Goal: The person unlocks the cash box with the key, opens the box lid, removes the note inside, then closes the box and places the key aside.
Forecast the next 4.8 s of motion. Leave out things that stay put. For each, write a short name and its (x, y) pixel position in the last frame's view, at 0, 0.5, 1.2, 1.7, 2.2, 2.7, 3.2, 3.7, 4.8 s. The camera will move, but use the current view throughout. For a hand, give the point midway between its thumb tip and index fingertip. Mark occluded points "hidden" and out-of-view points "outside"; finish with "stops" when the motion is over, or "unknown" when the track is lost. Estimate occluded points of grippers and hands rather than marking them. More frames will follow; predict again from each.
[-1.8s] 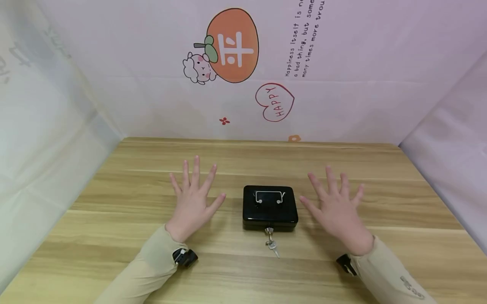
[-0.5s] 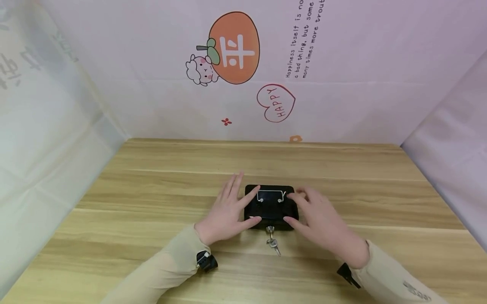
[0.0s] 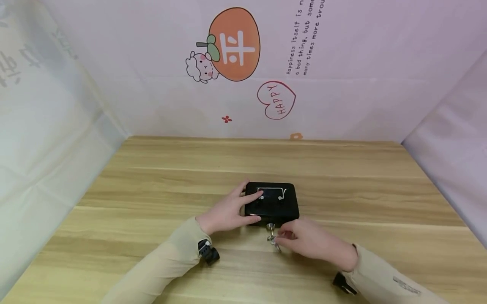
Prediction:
right hand: (280, 242) (276, 240) (275, 240) (275, 239) (292, 231) (293, 204) (288, 211) (288, 212) (293, 201)

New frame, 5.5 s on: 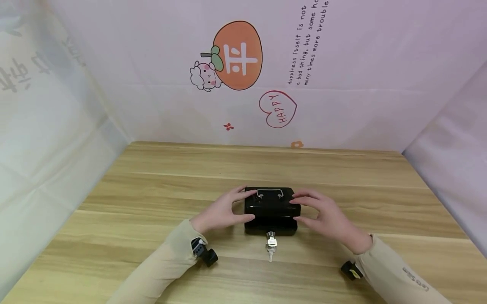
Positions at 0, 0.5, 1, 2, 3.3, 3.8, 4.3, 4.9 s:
left hand: (260, 203) (253, 207) (253, 191) (252, 178) (252, 201) (255, 207) stops
right hand: (298, 212) (298, 200) (298, 182) (296, 173) (289, 184) (275, 196) (268, 211) (271, 218)

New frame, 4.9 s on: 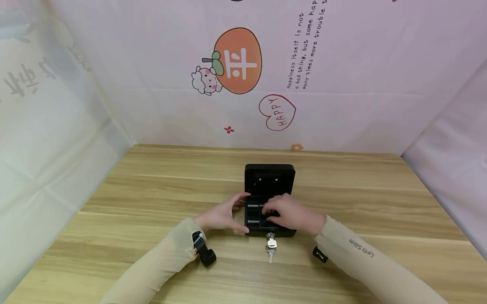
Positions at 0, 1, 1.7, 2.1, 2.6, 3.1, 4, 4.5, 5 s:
black plastic coin tray: (269, 215) (269, 214) (283, 213) (302, 206) (319, 202) (327, 195) (324, 189) stops
right hand: (271, 219) (272, 218) (287, 215) (306, 211) (324, 208) (331, 200) (328, 192) (327, 193) (328, 188)

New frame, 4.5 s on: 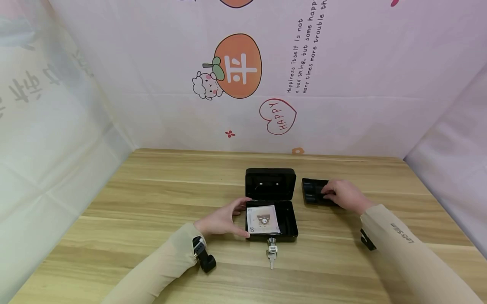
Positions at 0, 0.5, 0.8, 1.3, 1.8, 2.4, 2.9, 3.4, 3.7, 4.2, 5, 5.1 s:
right hand: (329, 196) (329, 191) (329, 185) (320, 181) (300, 192) (279, 207) (276, 214) (275, 217) (276, 219) (274, 219) (272, 215) (273, 213)

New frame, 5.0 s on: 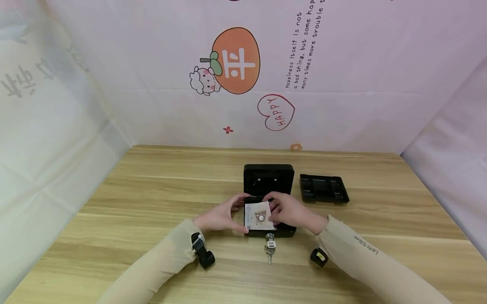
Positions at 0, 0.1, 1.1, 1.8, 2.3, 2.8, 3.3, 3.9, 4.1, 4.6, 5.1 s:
brown bear play banknote: (259, 216) (260, 215) (279, 208) (304, 204) (317, 211) (314, 221) (314, 223) (316, 223) (313, 226) stops
right hand: (271, 211) (271, 210) (292, 199) (318, 195) (332, 204) (328, 215) (327, 218) (329, 216) (330, 209) (319, 197) (302, 194)

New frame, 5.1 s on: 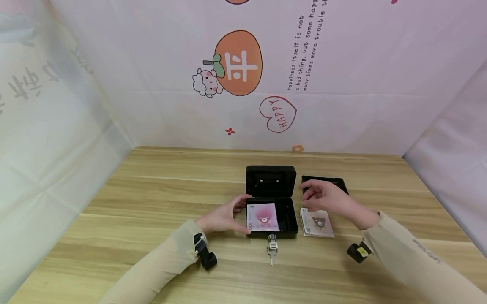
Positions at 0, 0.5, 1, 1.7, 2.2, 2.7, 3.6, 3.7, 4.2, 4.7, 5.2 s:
pink bear play banknote: (263, 217) (263, 217) (263, 217) (262, 217) (263, 218) (262, 217) (260, 215) (261, 214) (273, 210) (292, 210) (312, 211)
right hand: (304, 196) (289, 200) (279, 207) (275, 214) (275, 215) (275, 216) (272, 213) (273, 212) (287, 208) (306, 208) (325, 210)

